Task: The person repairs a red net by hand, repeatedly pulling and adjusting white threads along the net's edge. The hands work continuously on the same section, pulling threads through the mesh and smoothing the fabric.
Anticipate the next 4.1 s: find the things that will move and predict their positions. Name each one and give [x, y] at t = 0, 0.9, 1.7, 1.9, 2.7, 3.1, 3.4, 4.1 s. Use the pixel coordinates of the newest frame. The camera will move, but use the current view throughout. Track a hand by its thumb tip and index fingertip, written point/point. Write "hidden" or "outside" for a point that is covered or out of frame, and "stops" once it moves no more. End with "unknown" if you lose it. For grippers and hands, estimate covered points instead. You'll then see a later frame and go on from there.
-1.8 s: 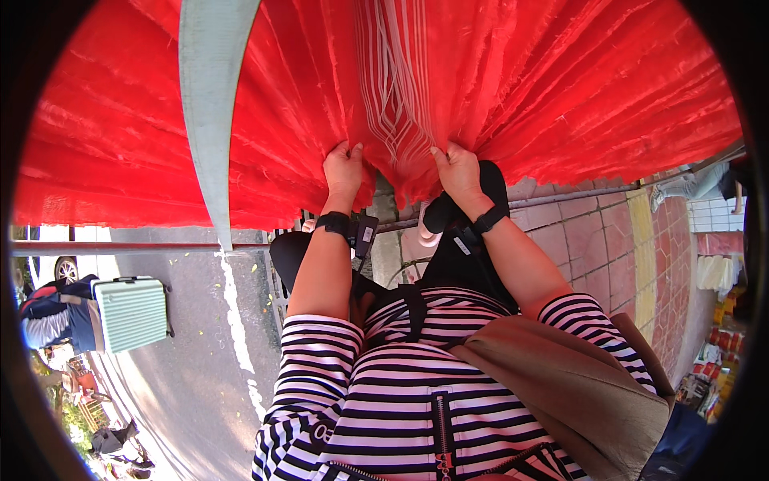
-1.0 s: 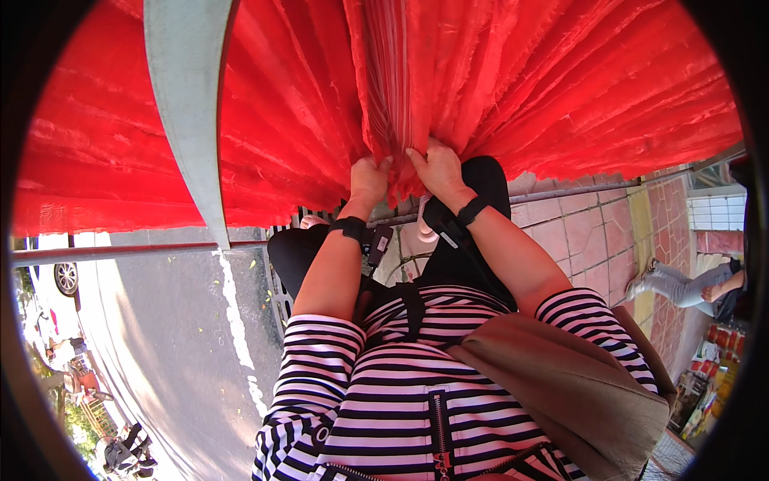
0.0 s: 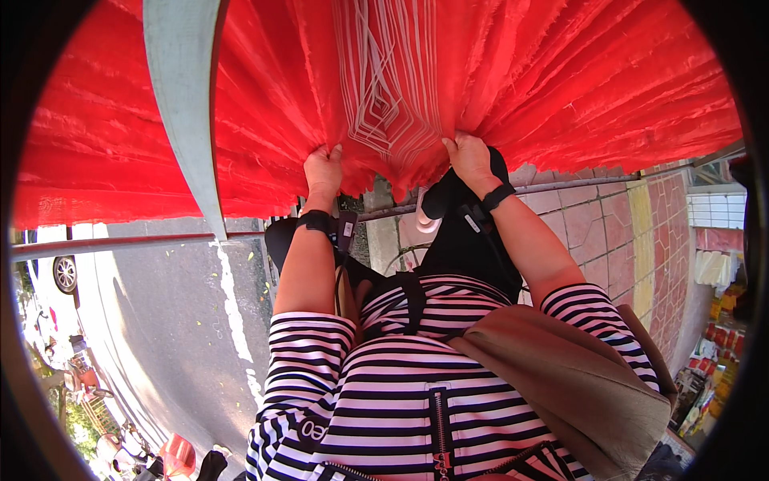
red net fabric with white threads: [390, 90] [398, 83] [397, 93] [398, 89] [401, 80] [368, 87] [350, 95] [327, 97]
left hand: [339, 145]/[335, 151] [370, 157]/[367, 157] [333, 165]/[331, 164] [328, 164]/[327, 164] [357, 176]/[354, 175] [332, 172]/[335, 169] [310, 153]/[303, 146] [332, 148]/[327, 147]
right hand: [443, 140]/[450, 140] [426, 168]/[426, 167] [455, 146]/[460, 146] [463, 140]/[466, 139] [444, 150]/[455, 154] [433, 162]/[435, 162] [403, 174]/[404, 173] [329, 144]/[346, 133]

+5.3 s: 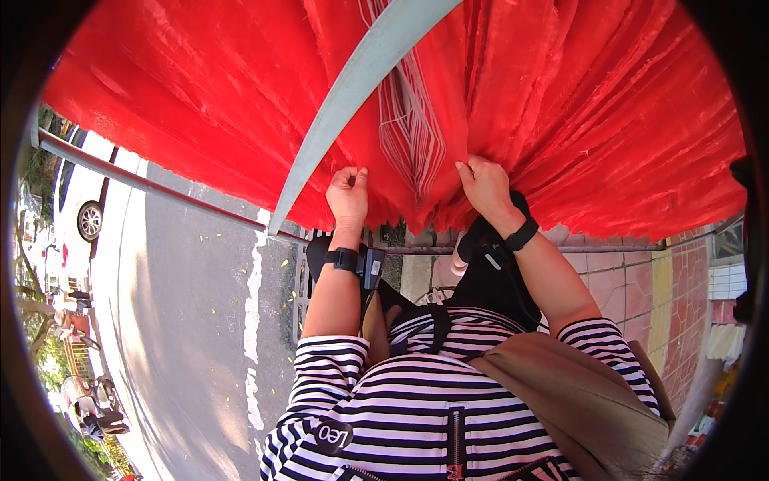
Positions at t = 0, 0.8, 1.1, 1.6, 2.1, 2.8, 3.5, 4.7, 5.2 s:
red net fabric with white threads: [411, 126] [413, 121] [415, 106] [397, 130] [408, 118] [406, 126] [410, 116] [395, 73] [411, 100]
left hand: [363, 169]/[359, 173] [429, 176]/[428, 168] [424, 178]/[422, 173] [373, 168]/[374, 161] [394, 140]/[388, 141] [367, 148]/[365, 145] [369, 147]/[364, 147] [395, 119]/[385, 115] [376, 115]/[362, 114]
right hand: [458, 163]/[461, 161] [405, 181]/[412, 179] [372, 148]/[391, 137] [405, 140]/[412, 140] [414, 143]/[421, 142] [432, 140]/[444, 143] [438, 152]/[448, 153] [396, 115]/[406, 114] [427, 107]/[439, 114]

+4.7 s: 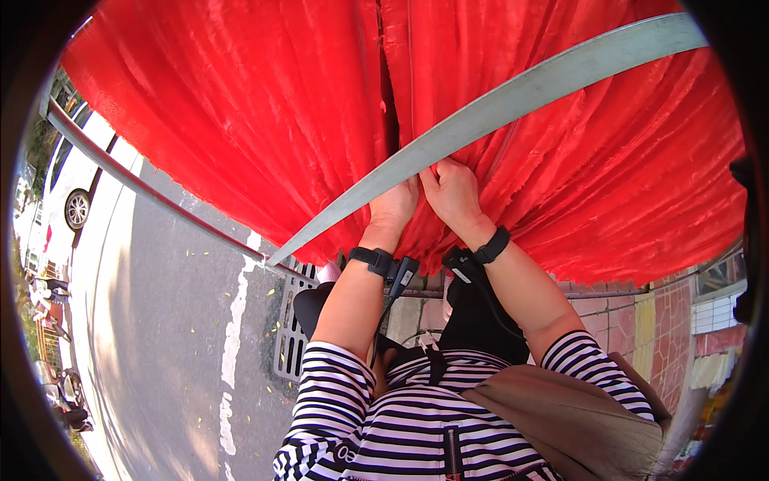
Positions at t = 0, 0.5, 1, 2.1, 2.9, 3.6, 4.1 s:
red net fabric with white threads: [421, 120] [433, 150] [434, 151] [432, 110] [427, 132] [433, 134] [445, 139]
left hand: [414, 167]/[404, 161] [397, 160]/[382, 157] [385, 158]/[373, 160] [411, 180]/[400, 170] [384, 178]/[378, 178] [381, 181]/[373, 177] [423, 206]/[408, 206]
right hand: [420, 164]/[427, 163] [450, 160]/[458, 167] [474, 160]/[479, 160] [456, 165]/[468, 170] [452, 183]/[462, 190] [471, 196]/[479, 200] [459, 193]/[471, 201]

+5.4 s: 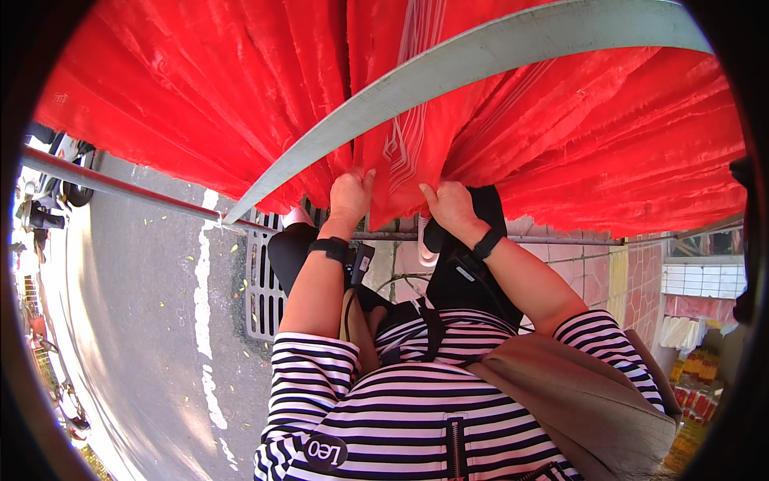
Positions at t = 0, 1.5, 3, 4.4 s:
red net fabric with white threads: [406, 126] [425, 144] [402, 136] [355, 46]
left hand: [373, 171]/[363, 174] [387, 190]/[377, 189] [361, 197]/[364, 189] [346, 141]/[333, 117]
right hand: [420, 186]/[430, 191] [433, 187]/[447, 194] [415, 202]/[420, 205] [379, 173]/[379, 162]

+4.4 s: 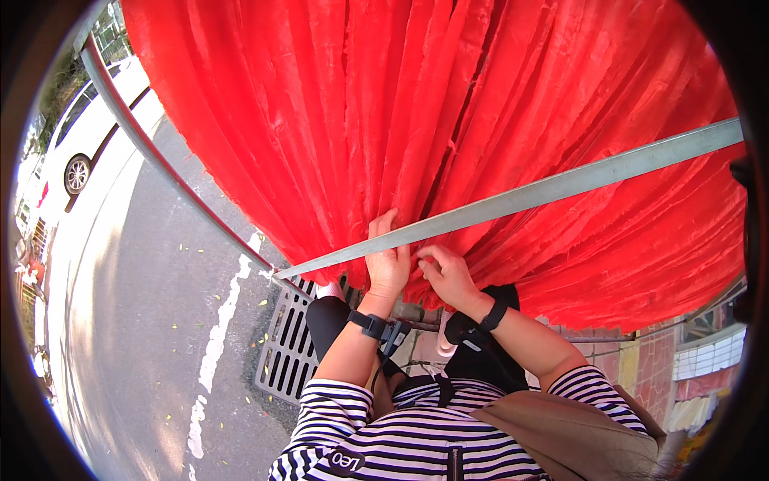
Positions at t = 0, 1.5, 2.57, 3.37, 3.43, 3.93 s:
red net fabric with white threads: [421, 156] [430, 189] [438, 117] [434, 117] [439, 115] [445, 110]
left hand: [403, 233]/[396, 213] [402, 210]/[391, 214] [392, 210]/[386, 215] [406, 232]/[398, 210] [406, 249]/[395, 224] [402, 242]/[413, 231]
right hand: [423, 264]/[424, 255] [434, 211]/[434, 208] [457, 222]/[463, 228] [435, 138]/[450, 147] [438, 137]/[452, 147] [436, 127]/[452, 145]

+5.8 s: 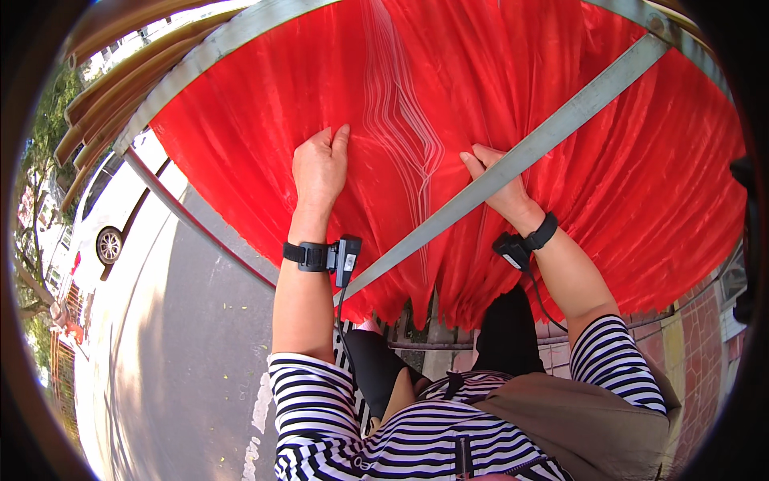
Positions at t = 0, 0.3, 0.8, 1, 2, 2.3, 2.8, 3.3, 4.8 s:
red net fabric with white threads: [411, 150] [415, 152] [411, 144] [412, 146] [397, 144] [404, 149] [404, 149] [409, 168] [409, 171]
left hand: [347, 125]/[333, 149] [345, 130]/[335, 150] [390, 122]/[374, 124] [397, 109]/[378, 111] [361, 104]/[362, 100] [356, 105]/[354, 102] [348, 108]/[346, 105] [378, 136]/[374, 135] [368, 184]/[354, 192]
right hand: [462, 153]/[485, 168] [470, 153]/[490, 167] [441, 165]/[464, 178] [437, 165]/[458, 177] [427, 117]/[439, 126] [441, 117]/[457, 132] [454, 116]/[470, 131] [438, 136]/[454, 147] [451, 194]/[459, 194]

